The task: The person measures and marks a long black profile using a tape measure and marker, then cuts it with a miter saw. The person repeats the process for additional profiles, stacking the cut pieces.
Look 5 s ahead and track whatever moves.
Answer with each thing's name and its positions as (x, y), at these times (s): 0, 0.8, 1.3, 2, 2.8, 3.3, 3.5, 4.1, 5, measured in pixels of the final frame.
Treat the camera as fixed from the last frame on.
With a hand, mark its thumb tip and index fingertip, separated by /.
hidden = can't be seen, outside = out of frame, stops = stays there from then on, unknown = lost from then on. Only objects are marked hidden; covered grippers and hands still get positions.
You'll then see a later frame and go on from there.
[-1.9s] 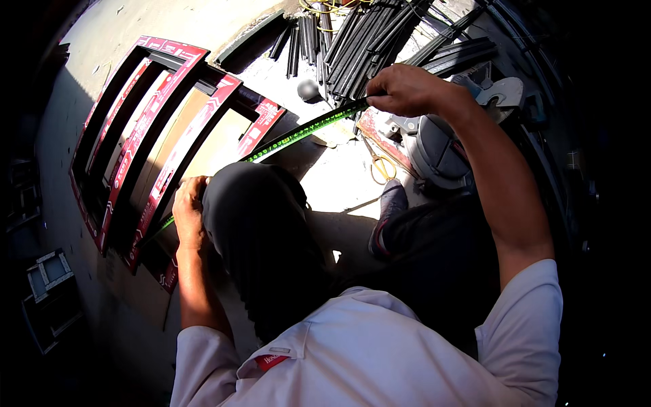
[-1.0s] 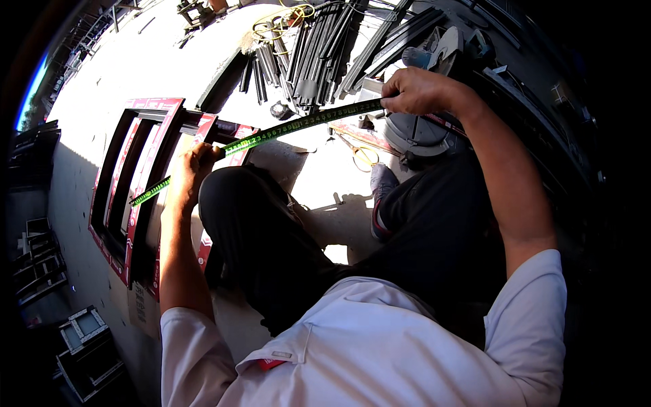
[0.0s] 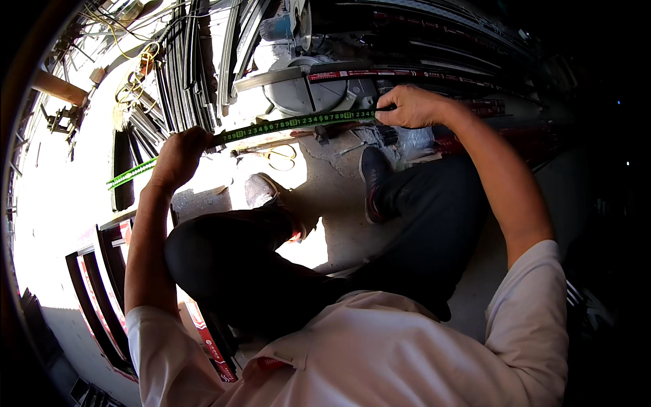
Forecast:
tape measure with green blade: (259, 128) (285, 189) (291, 187) stops
long black profile with red printed film: (407, 73) (407, 73) (407, 73) (407, 73) (375, 63) (388, 38) (389, 43) (287, 50) (288, 56)
left hand: (208, 137)/(206, 145) (233, 173)/(232, 169) (246, 186)/(242, 185) (245, 186)/(241, 188) (249, 151)/(249, 159) (265, 109)/(278, 121) (262, 113)/(273, 124) (261, 114)/(274, 118) (243, 118)/(249, 128)
right hand: (379, 118)/(379, 112) (358, 162)/(354, 156) (363, 168)/(356, 155) (377, 93)/(378, 97) (389, 81)/(389, 85) (376, 94)/(376, 98) (371, 96)/(371, 99) (379, 91)/(375, 93) (396, 87)/(391, 89)

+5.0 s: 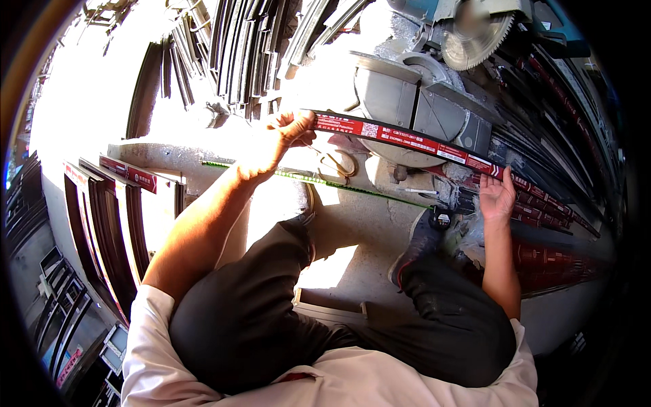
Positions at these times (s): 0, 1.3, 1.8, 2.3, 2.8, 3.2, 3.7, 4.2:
tape measure with green blade: (320, 182) (320, 182) (320, 182) (320, 182) (316, 199) (336, 147) (331, 85) (326, 89)
long black profile with red printed film: (458, 156) (459, 128) (406, 110) (400, 106) (400, 105) (383, 97) (362, 99) (361, 99)
left hand: (310, 114)/(313, 128) (221, 85)/(229, 81) (218, 83)/(224, 83) (226, 82)/(229, 84) (243, 87)/(250, 102) (315, 121)/(298, 98) (294, 95)/(289, 68) (289, 92)/(287, 74)
right hand: (509, 167)/(503, 163) (479, 126)/(472, 124) (460, 160)/(455, 160) (424, 225)/(434, 202) (442, 222)/(439, 206) (481, 186)/(476, 173) (479, 136)/(477, 128) (470, 132)/(467, 125)

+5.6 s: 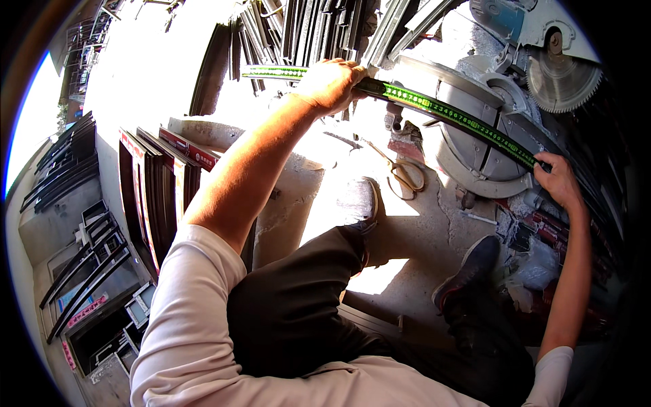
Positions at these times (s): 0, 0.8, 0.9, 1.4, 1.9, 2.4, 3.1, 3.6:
long black profile with red printed film: (437, 115) (460, 126) (467, 129) (478, 134) (482, 137) (482, 138) (484, 128) (472, 127)
left hand: (365, 95)/(365, 76) (361, 93)/(359, 77) (359, 92)/(359, 75) (356, 93)/(357, 74) (352, 90)/(356, 73) (352, 91)/(357, 73) (354, 94)/(355, 72) (340, 90)/(342, 73)
right hand: (538, 166)/(537, 160) (529, 159)/(533, 153) (527, 157)/(531, 154) (522, 156)/(528, 150) (519, 156)/(525, 146) (518, 156)/(525, 146) (518, 157)/(524, 147) (503, 157)/(511, 150)

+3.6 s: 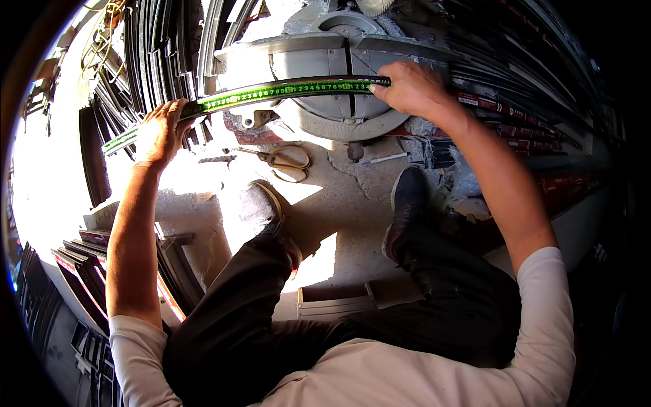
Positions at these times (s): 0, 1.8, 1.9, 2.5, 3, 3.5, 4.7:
tape measure with green blade: (249, 95) (247, 105) (247, 104) (259, 103) (261, 100) (251, 101) (179, 254)
long black profile with red printed film: (325, 79) (326, 86) (326, 86) (347, 86) (355, 87) (348, 85) (104, 236)
left hand: (190, 118)/(184, 101) (188, 126)/(183, 109) (188, 126)/(183, 109) (178, 128)/(175, 110) (173, 125)/(170, 106) (181, 123)/(178, 102) (176, 281)/(173, 279)
right hand: (374, 89)/(382, 79) (366, 98)/(376, 85) (366, 97)/(375, 85) (359, 100)/(368, 94) (360, 100)/(368, 95) (369, 98)/(376, 94) (203, 104)/(204, 93)

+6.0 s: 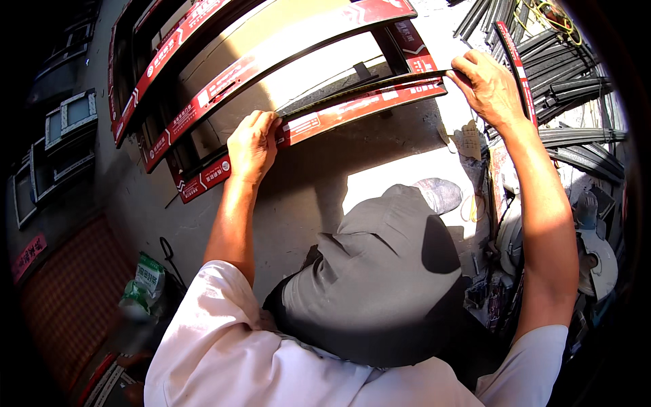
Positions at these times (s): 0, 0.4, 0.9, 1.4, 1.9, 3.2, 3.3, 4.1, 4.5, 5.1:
tape measure with green blade: (325, 101) (340, 87) (341, 85) (341, 87) (345, 86) (515, 187) (519, 185) (530, 170) (527, 164) (529, 184)
long black profile with red printed film: (530, 107) (530, 107) (530, 107) (530, 107) (530, 107) (530, 107) (530, 107) (533, 215) (529, 214) (515, 216)
left hand: (276, 121)/(276, 119) (274, 116)/(274, 116) (273, 115)/(273, 114) (271, 115)/(270, 113) (273, 116)/(270, 115) (511, 190)/(520, 182) (523, 186)/(531, 182) (521, 163)/(531, 150) (520, 153)/(528, 143) (517, 145)/(528, 142)
right hand: (453, 73)/(459, 66) (446, 63)/(450, 55) (442, 61)/(447, 52) (441, 62)/(447, 53) (446, 65)/(454, 58) (530, 287)/(531, 286) (528, 290)/(528, 290) (527, 263)/(524, 266) (527, 257)/(524, 259) (524, 251)/(522, 254)

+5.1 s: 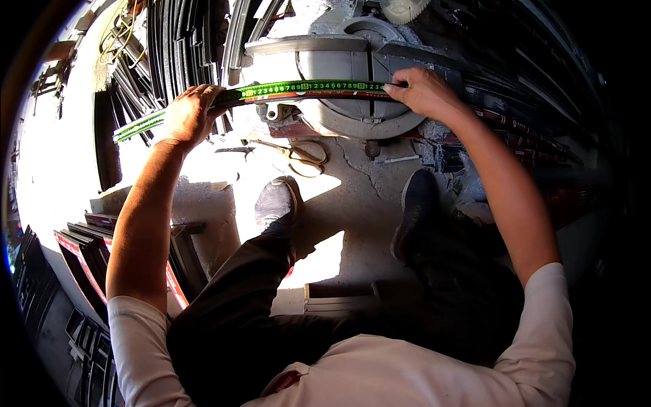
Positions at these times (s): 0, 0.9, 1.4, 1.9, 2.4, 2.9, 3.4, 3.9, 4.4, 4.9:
tape measure with green blade: (270, 89) (280, 98) (280, 99) (279, 99) (280, 99) (274, 100) (274, 101) (271, 101) (277, 99) (283, 99)
long black profile with red printed film: (336, 95) (351, 88) (351, 87) (353, 87) (353, 87) (352, 87) (352, 88) (353, 88) (359, 88) (360, 86)
left hand: (222, 107)/(221, 89) (224, 114)/(223, 97) (224, 114)/(221, 97) (224, 115)/(222, 96) (232, 118)/(231, 89) (327, 131)/(331, 89) (357, 136)/(349, 89) (360, 135)/(352, 90) (354, 135)/(352, 89) (353, 135)/(351, 89)
right hand: (387, 90)/(397, 89) (384, 97)/(394, 94) (381, 98)/(392, 92) (380, 98)/(390, 93) (380, 97)/(389, 93) (379, 97)/(388, 91) (379, 96)/(388, 91) (379, 97)/(390, 91) (381, 100)/(391, 87) (432, 110)/(444, 106)

